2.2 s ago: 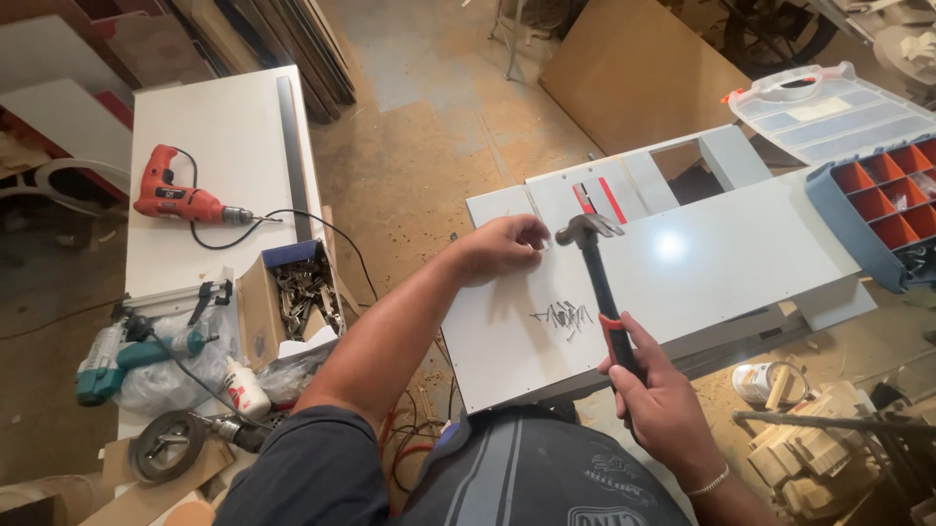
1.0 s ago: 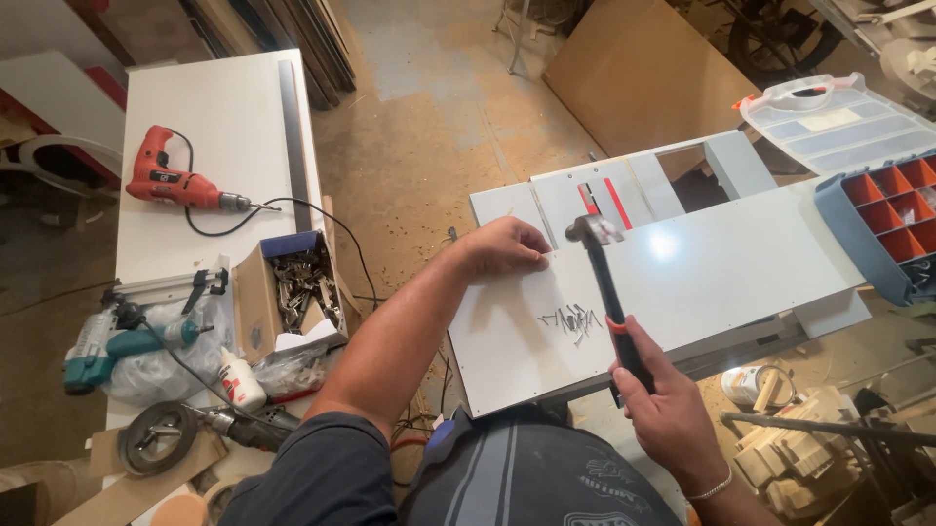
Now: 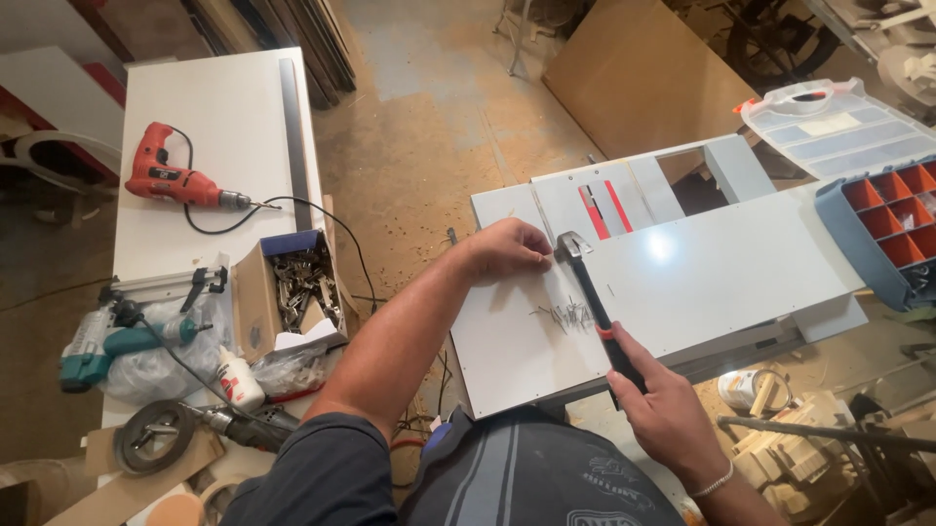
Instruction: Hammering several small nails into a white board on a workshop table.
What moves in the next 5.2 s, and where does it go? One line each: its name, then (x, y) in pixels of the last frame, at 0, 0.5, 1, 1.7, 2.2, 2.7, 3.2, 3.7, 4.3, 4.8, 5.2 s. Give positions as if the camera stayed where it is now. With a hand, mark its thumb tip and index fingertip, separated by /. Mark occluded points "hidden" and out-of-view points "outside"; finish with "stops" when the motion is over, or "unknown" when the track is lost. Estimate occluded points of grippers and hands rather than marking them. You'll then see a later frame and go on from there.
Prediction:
claw hammer with black and red handle: (600, 314) (653, 304) (732, 327) (728, 316) (733, 321) (750, 319) (716, 315) (691, 320) (639, 323) (591, 314) (570, 316)
small steel nail: hidden hidden hidden hidden hidden hidden (712, 471) (597, 358) (498, 260) stops
left hand: (546, 262)/(551, 262) (559, 254)/(542, 259) (577, 278)/(567, 267) (604, 275)/(592, 281) (590, 270)/(595, 290) (752, 441)/(761, 433) (697, 474)/(699, 471) (539, 318)/(546, 318) (489, 261)/(494, 265) stops
right hand: (616, 374)/(614, 321) (653, 378)/(663, 318) (725, 398)/(742, 341) (747, 384)/(742, 330) (754, 387)/(746, 331) (764, 384)/(760, 332) (731, 377)/(730, 322) (696, 387)/(704, 332) (643, 395)/(650, 336) (600, 385)/(604, 327) (588, 384)/(584, 326)

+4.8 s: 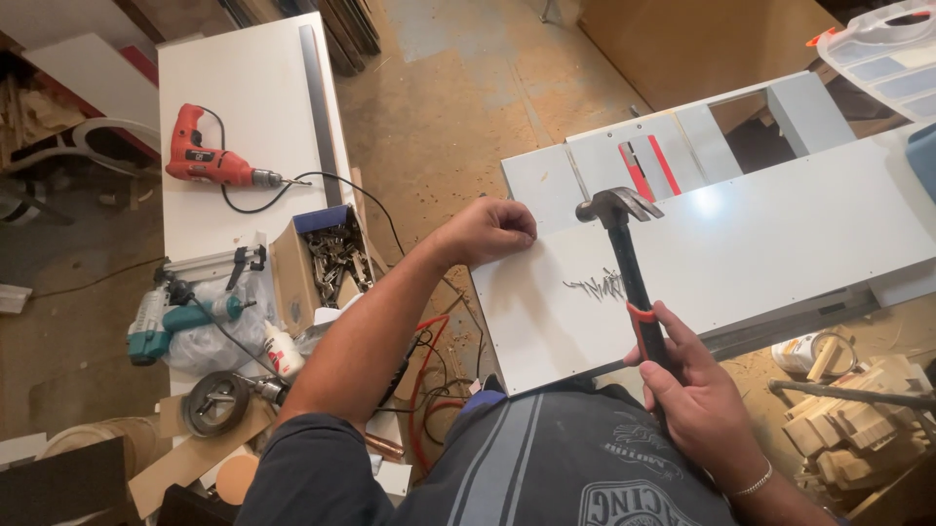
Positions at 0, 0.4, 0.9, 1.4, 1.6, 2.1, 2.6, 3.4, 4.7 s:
claw hammer with black and red handle: (636, 292) (613, 294) (601, 305) (604, 304) (597, 310) (587, 304) (609, 290) (588, 294) (676, 309)
left hand: (525, 239)/(532, 241) (527, 239)/(532, 243) (529, 241)/(533, 242) (528, 240)/(531, 244) (530, 240)/(532, 242) (519, 258)/(526, 238) (520, 260)/(530, 246) (519, 261)/(529, 244) (563, 226)/(536, 240)
right hand: (647, 367)/(651, 305) (634, 366)/(629, 305) (619, 376)/(614, 315) (619, 380)/(619, 320) (618, 378)/(615, 317) (612, 369)/(607, 310) (621, 368)/(621, 306) (611, 364)/(607, 304) (686, 392)/(696, 329)

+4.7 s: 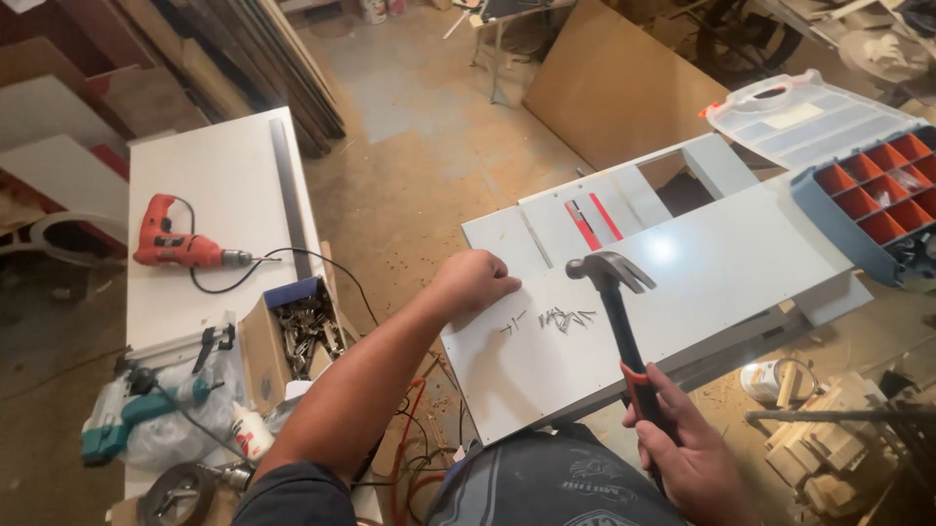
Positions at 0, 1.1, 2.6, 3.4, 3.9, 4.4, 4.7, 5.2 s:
claw hammer with black and red handle: (626, 348) (811, 332) (664, 301) (653, 300) stops
left hand: (518, 283)/(495, 296) (681, 214)/(664, 227) (557, 413)/(524, 393) (640, 361)/(634, 361) (583, 312)/(501, 314) (568, 313)/(537, 288) (559, 314)/(542, 290) (814, 216)/(804, 210)
right hand: (646, 426)/(645, 364) (831, 393)/(836, 346) (714, 361)/(697, 315) (861, 300)/(838, 280) unknown

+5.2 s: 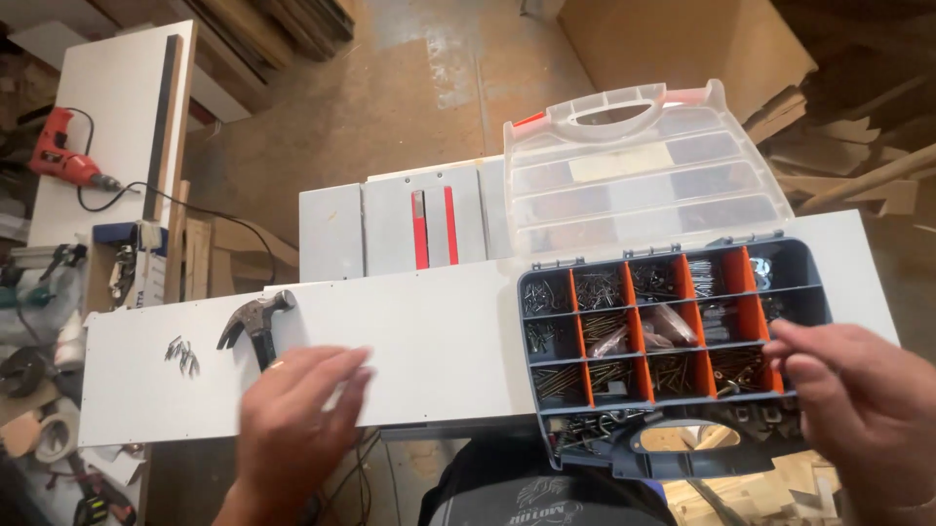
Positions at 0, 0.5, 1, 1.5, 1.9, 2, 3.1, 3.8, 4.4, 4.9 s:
handful of small nails: hidden hidden hidden hidden hidden hidden (512, 307) (495, 288) (403, 340) (403, 340)
left hand: (366, 370)/(366, 355) (556, 349)/(528, 318) (533, 322)/(527, 319) (510, 317)/(530, 322) (540, 317)/(545, 322) (544, 323)/(541, 321) (546, 311)/(550, 313) (523, 282)/(526, 288) (393, 362)/(374, 328) (383, 345)/(372, 342)
right hand: (796, 357)/(779, 325) (891, 377)/(871, 352) (902, 378)/(880, 357) (876, 353)/(861, 332) (866, 348)/(848, 326) (867, 347)/(848, 325) (843, 346)/(827, 324) (849, 353)/(830, 330) unknown

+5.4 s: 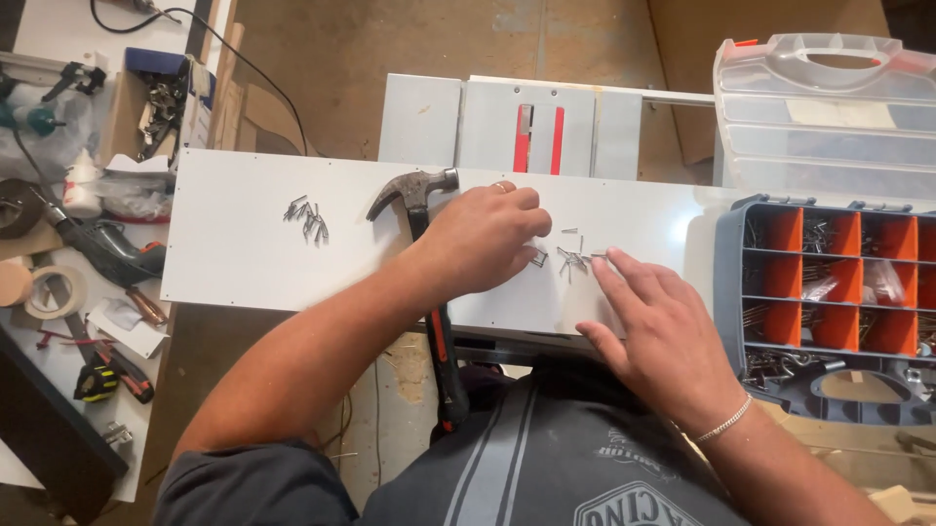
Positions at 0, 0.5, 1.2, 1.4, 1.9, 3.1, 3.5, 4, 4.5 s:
left hand: (530, 250)/(532, 241) (505, 276)/(513, 254) (522, 265)/(513, 253) (524, 250)/(526, 239) (486, 217)/(488, 213) (497, 267)/(498, 252) (527, 231)/(531, 224) (548, 255)/(561, 238) (545, 253)/(556, 236)
right hand: (582, 328)/(598, 261) (584, 295)/(588, 238) (618, 286)/(623, 249) (585, 299)/(586, 258) (556, 316)/(564, 266) (557, 335)/(571, 300) (554, 336)/(574, 293) (557, 334)/(586, 284) (599, 331)/(623, 298)

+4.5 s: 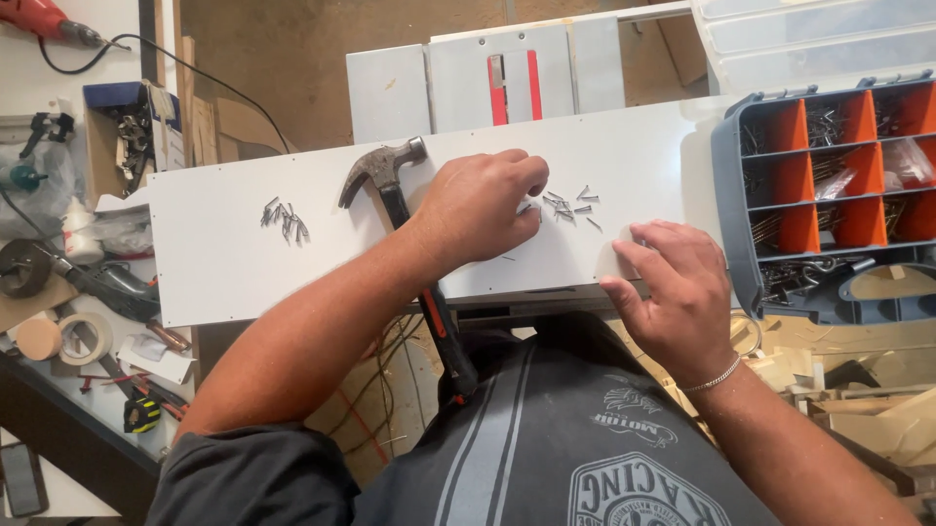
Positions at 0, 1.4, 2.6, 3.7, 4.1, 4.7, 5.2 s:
handful of small nails: (567, 207) (566, 204) (583, 200) (535, 208) (541, 220) stops
left hand: (526, 211)/(534, 191) (533, 234)/(550, 216) (532, 222)/(528, 230) (488, 215)/(486, 213) (529, 189)/(535, 203) (520, 190)/(527, 194) (518, 179)/(513, 194)
right hand: (596, 281)/(617, 242) (594, 239)/(579, 213) (600, 219)/(591, 211) (609, 224)/(612, 231) (602, 198)/(596, 196) (604, 239)/(606, 239) (565, 242)/(552, 239)

